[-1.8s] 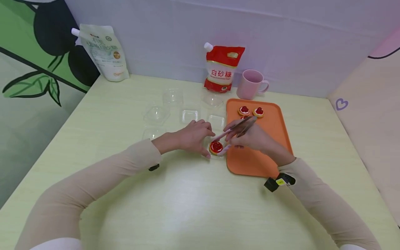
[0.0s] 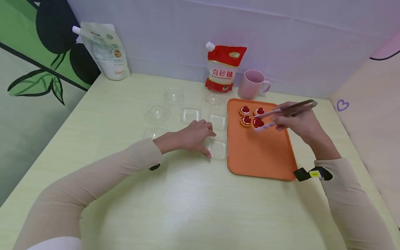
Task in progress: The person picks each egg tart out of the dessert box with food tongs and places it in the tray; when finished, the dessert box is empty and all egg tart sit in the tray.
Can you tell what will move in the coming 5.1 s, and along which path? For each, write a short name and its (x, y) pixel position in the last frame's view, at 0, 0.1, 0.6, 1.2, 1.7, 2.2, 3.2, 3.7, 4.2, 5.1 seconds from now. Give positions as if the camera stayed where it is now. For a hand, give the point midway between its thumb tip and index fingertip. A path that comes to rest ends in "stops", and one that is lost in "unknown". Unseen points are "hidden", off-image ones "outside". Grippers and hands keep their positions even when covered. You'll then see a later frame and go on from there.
metal food tongs with pink tips: (286, 113) (288, 113) (280, 115) (283, 115) (291, 113) (320, 112) (319, 125) (314, 128) (306, 134) (307, 138)
right hand: (267, 113) (269, 113) (264, 115) (267, 113) (274, 112) (306, 105) (315, 122) (310, 126) (303, 136) (302, 139)

